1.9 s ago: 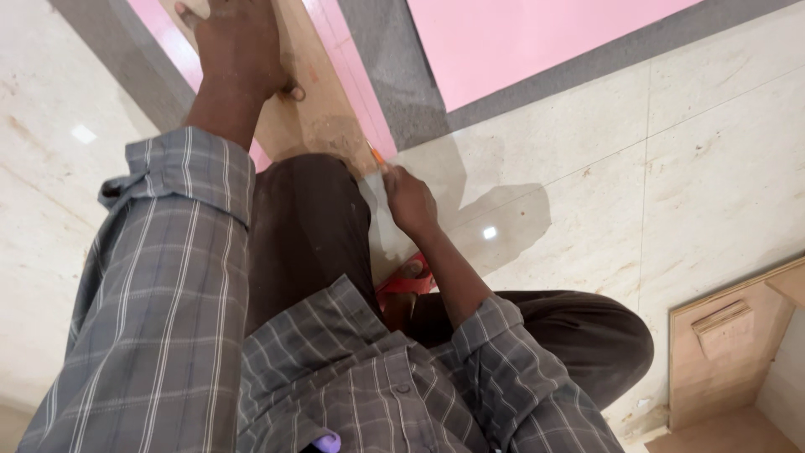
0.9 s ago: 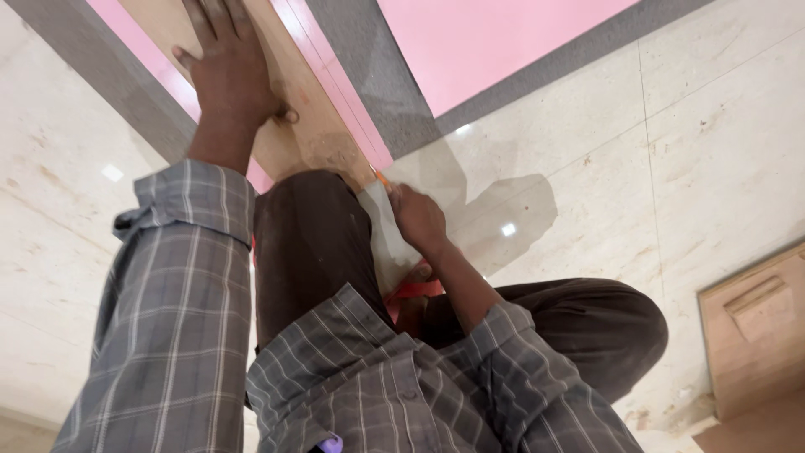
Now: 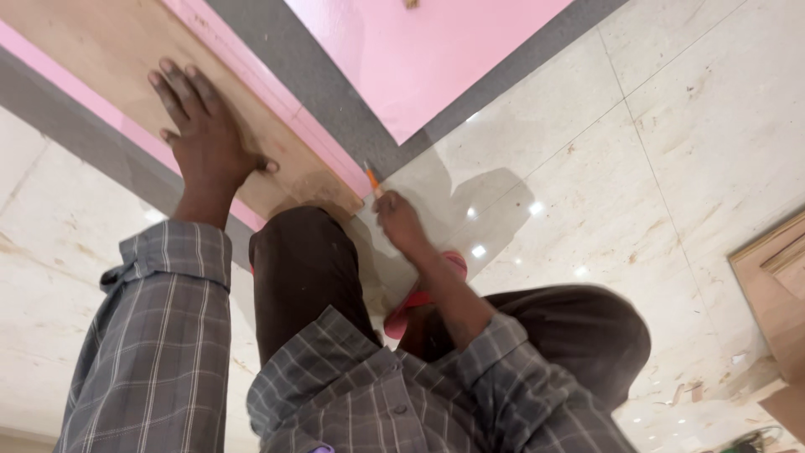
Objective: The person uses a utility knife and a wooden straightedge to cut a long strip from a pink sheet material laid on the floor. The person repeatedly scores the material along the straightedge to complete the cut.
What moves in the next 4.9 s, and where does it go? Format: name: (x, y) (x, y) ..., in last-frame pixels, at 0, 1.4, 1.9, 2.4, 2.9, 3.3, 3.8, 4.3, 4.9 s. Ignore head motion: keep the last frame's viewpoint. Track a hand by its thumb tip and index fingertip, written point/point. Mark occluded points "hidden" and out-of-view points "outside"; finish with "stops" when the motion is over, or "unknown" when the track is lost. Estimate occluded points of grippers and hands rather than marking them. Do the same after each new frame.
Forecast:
orange utility knife: (374, 182) (365, 177) (368, 185) (359, 182) (351, 174) (341, 159) (359, 180) stops
left hand: (280, 163)/(186, 69) (372, 189)/(360, 179) (371, 185)/(355, 170) (363, 180)/(347, 164) (352, 167)/(344, 153) (342, 159)/(325, 140) (365, 178)/(338, 165) (357, 181)/(337, 168) (357, 180)/(335, 169)
right hand: (383, 197)/(379, 209) (350, 163)/(334, 163) (346, 198)/(321, 197) (348, 191)/(325, 201) (352, 189)/(326, 204) stops

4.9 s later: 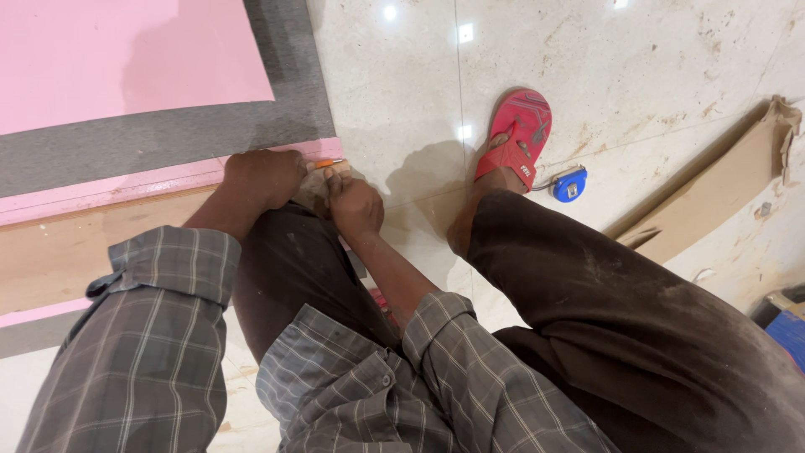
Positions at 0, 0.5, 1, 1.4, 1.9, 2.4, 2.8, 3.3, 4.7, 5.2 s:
orange utility knife: (321, 164) (318, 165) (320, 163) (297, 169) (324, 162) (322, 162) (317, 166) (302, 167) (315, 167) (254, 170)
left hand: (302, 169)/(290, 175) (303, 167)/(286, 171) (306, 170)/(291, 175) (280, 165)/(265, 173) (309, 166)/(293, 172) (309, 163)/(292, 172) (291, 179)/(288, 180) (287, 175)/(279, 176) (301, 168)/(292, 169) (241, 186)/(231, 182)

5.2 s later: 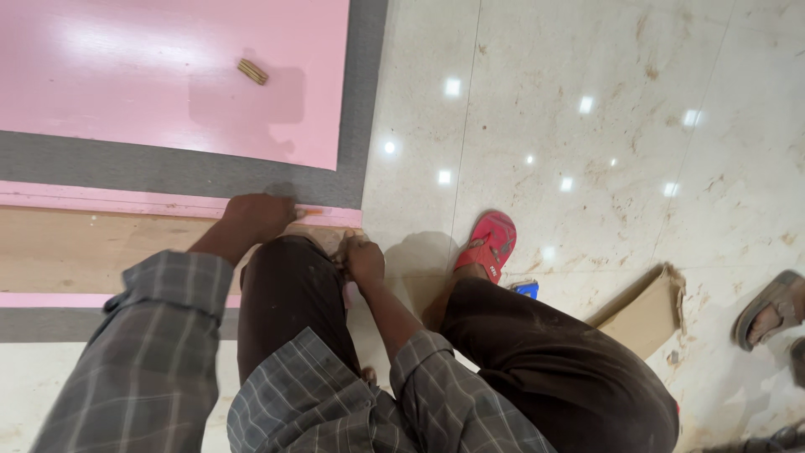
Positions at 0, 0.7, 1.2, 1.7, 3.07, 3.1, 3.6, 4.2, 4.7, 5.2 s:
orange utility knife: (306, 213) (235, 189) (183, 163) (184, 193) (133, 365) (117, 347) (314, 190) (329, 231) (314, 224) (244, 84)
long wooden straightedge plank: (126, 247) (126, 247) (126, 247) (126, 247) (126, 247) (126, 247) (238, 221) (259, 247) (251, 252) (267, 246)
left hand: (294, 221)/(283, 218) (271, 246)/(252, 226) (196, 282)/(195, 273) (225, 224)/(215, 219) (333, 278)/(329, 283) (333, 276)/(329, 281) (331, 269)/(327, 272) (324, 289)/(327, 293) (312, 287)/(319, 290) (322, 281)/(327, 288)
right hand: (351, 235)/(346, 256) (237, 211)/(262, 215) (184, 179)/(204, 179) (192, 204)/(199, 204) (130, 372)/(146, 368) (115, 360)/(132, 356) (317, 198)/(321, 193) (333, 237)/(326, 226) (313, 229)/(313, 227) (245, 101)/(243, 76)

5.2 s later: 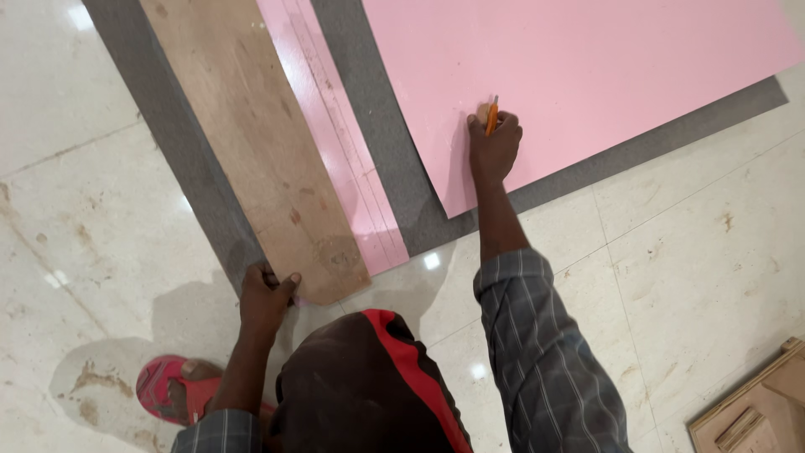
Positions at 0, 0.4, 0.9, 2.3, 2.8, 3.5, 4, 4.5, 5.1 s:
orange utility knife: (492, 118) (426, 172) (376, 221) (385, 224) (388, 226) (381, 227) (395, 225) (382, 226) (381, 228)
long wooden straightedge plank: (257, 145) (258, 155) (261, 152) (281, 159) (293, 159) (299, 153) (294, 148) stops
small wooden block: (482, 115) (415, 168) (358, 227) (362, 225) stops
left hand: (298, 275)/(278, 274) (295, 276)/(275, 274) (297, 274)/(275, 272) (308, 279)/(286, 272) (315, 276)/(290, 270) (308, 274)/(286, 266) stops
right hand: (473, 118)/(500, 116) (416, 180)/(432, 169) (370, 229)/(379, 227) (375, 231)/(375, 224) (377, 230)/(377, 223) (372, 234)/(372, 223) (384, 228)/(382, 220) (371, 232)/(370, 229) (370, 234)/(370, 229)

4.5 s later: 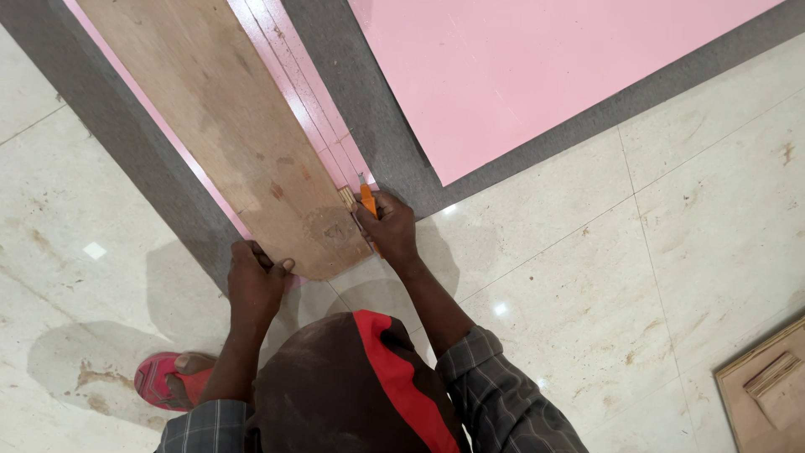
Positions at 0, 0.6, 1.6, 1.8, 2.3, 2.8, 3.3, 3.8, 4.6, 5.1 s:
orange utility knife: (367, 200) (367, 202) (378, 192) (364, 191) (365, 189) (365, 190) (376, 194) (366, 192) (386, 209) (368, 197)
long wooden straightedge plank: (229, 136) (224, 135) (224, 132) (227, 131) (229, 129) (227, 122) (215, 118) (219, 122) (224, 105) (203, 104)
right hand: (354, 209)/(354, 203) (354, 210)/(355, 204) (361, 198)/(366, 192) (345, 201)/(355, 193) (347, 200)/(355, 194) (350, 201)/(357, 193) (362, 203)/(364, 195) (349, 197)/(355, 195) (370, 202)/(370, 195) (357, 199)/(369, 192)

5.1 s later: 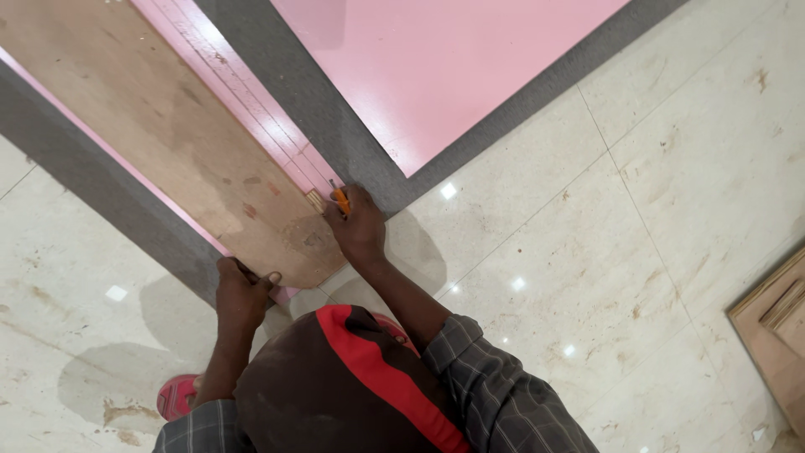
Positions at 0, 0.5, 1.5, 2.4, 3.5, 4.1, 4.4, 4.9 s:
orange utility knife: (341, 200) (333, 203) (257, 81) (196, 81) outside outside outside outside
long wooden straightedge plank: (166, 138) (194, 152) (162, 99) (190, 20) stops
small wooden block: (316, 200) (323, 196) outside outside outside hidden hidden hidden
left hand: (276, 274)/(245, 269) (278, 273)/(244, 267) (280, 272)/(247, 268) (249, 251)/(245, 254) outside outside outside outside
right hand: (330, 204)/(341, 195) (316, 211)/(332, 199) (253, 131)/(261, 77) (219, 139)/(214, 79) (134, 14)/(162, 3) outside outside outside

